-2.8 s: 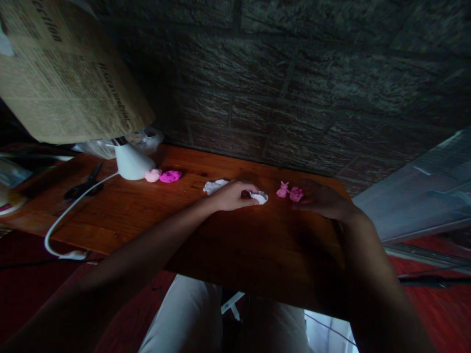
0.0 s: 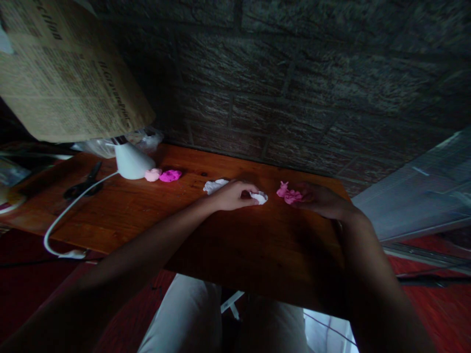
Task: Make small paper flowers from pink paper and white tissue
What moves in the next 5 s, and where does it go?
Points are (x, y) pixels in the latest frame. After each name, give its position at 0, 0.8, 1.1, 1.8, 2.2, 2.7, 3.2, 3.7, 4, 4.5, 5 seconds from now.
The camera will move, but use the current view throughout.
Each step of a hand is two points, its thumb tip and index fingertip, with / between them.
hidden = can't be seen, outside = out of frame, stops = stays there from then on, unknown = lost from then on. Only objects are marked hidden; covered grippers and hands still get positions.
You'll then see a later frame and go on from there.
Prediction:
pink paper flower: (293, 196) (293, 198) (289, 198) (286, 198) (288, 199) (276, 195) (276, 196) (277, 196) (277, 197) (278, 196) (276, 187)
left hand: (258, 203)/(261, 198) (258, 204)/(260, 198) (258, 203)/(261, 198) (258, 203)/(261, 198) (258, 203)/(260, 198) (258, 203)/(261, 198) (256, 202)/(262, 196) (257, 203)/(262, 197) (258, 204)/(263, 199) (276, 205)/(275, 181) (270, 194)/(275, 187)
right hand: (290, 204)/(286, 192) (291, 207)/(286, 198) (287, 206)/(284, 197) (284, 207)/(281, 198) (286, 208)/(284, 200) (279, 201)/(271, 189) (279, 203)/(273, 190) (282, 203)/(276, 188) (294, 188)/(292, 179) (284, 199)/(279, 192) (285, 196)/(284, 194)

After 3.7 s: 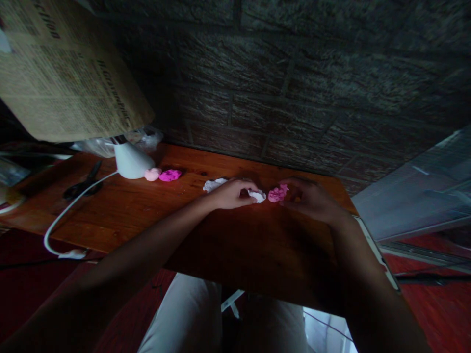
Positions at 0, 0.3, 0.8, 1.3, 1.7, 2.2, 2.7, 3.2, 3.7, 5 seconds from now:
round white tissue flower: (258, 195) (258, 197) (258, 198) (258, 199) (258, 199) (258, 199) (258, 199) (258, 199) (256, 199) (254, 209)
left hand: (257, 202)/(262, 196) (258, 203)/(263, 199) (276, 204)/(275, 180) (270, 194)/(275, 186) (268, 192)/(271, 182) (269, 195)/(270, 180) (262, 181)/(259, 175) (248, 194)/(251, 182) (251, 200)/(261, 187) (226, 190)/(227, 185)
right hand: (282, 202)/(276, 187) (294, 187)/(292, 178) (283, 198)/(279, 191) (284, 195)/(284, 193) (283, 197)/(282, 193) (281, 199)/(279, 191) (291, 197)/(289, 187) (266, 207)/(264, 203) (261, 196)/(266, 201) (256, 201)/(266, 212)

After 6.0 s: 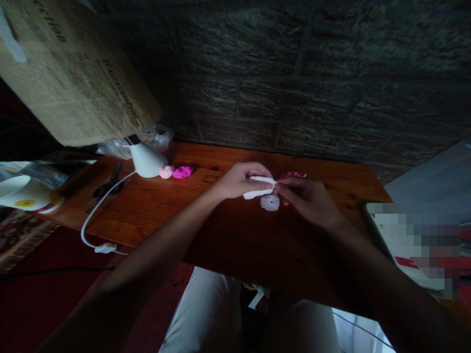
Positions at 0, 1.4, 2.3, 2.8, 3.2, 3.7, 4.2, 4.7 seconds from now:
round white tissue flower: (270, 203) (270, 203) (270, 203) (273, 205) (272, 192) (270, 179) (272, 177) (276, 177)
crumpled white tissue sheet: (260, 187) hidden (226, 183) stops
tiny white tissue scrap: hidden (276, 186) (291, 207) stops
left hand: (271, 188)/(271, 182) (275, 185)/(277, 186) (277, 190)/(276, 189) (278, 202)/(275, 203) (277, 188)/(276, 181) (274, 174)/(270, 165) (273, 183)/(273, 162) (273, 182)/(276, 159)
right hand: (273, 187)/(270, 192) (274, 185)/(273, 184) (280, 189)/(275, 189) (285, 184)/(282, 180) (291, 180)/(288, 174) (278, 185)/(275, 183) (278, 181)/(278, 181) (280, 182)/(283, 167)

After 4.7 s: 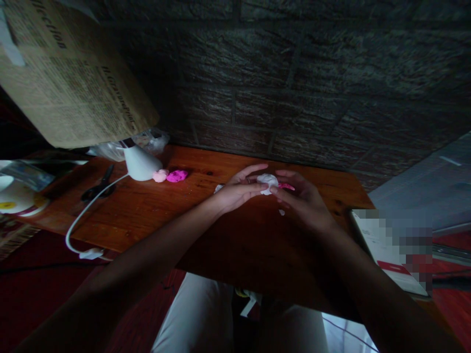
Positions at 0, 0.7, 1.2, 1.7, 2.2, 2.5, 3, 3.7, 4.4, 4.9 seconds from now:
left hand: (265, 188)/(268, 166) (266, 188)/(267, 167) (268, 191)/(270, 167) (268, 192)/(271, 169) (265, 189)/(267, 166) (268, 189)/(270, 169) (269, 191)/(271, 175) (268, 189)/(271, 173) (265, 185)/(268, 171) (263, 178)/(266, 171)

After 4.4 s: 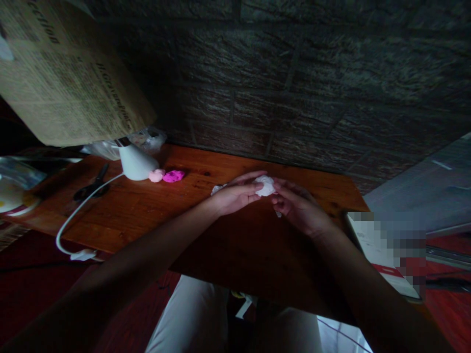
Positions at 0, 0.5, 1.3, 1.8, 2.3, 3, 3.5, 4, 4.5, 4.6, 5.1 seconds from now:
tiny white tissue scrap: (279, 215) (279, 215) (275, 200) (273, 189) hidden hidden hidden hidden hidden hidden hidden
left hand: (262, 186)/(266, 173) (260, 179)/(263, 172) (261, 187)/(264, 171) (265, 186)/(264, 171) (266, 186)/(265, 172) (268, 193)/(266, 173) (261, 178)/(258, 165) (267, 189)/(264, 171) stops
right hand: (274, 186)/(271, 181) (274, 186)/(272, 183) (275, 203)/(272, 199) (273, 194)/(271, 187) (273, 189)/(272, 188) (268, 193)/(268, 192) (281, 182)/(279, 177) (269, 189)/(269, 188) stops

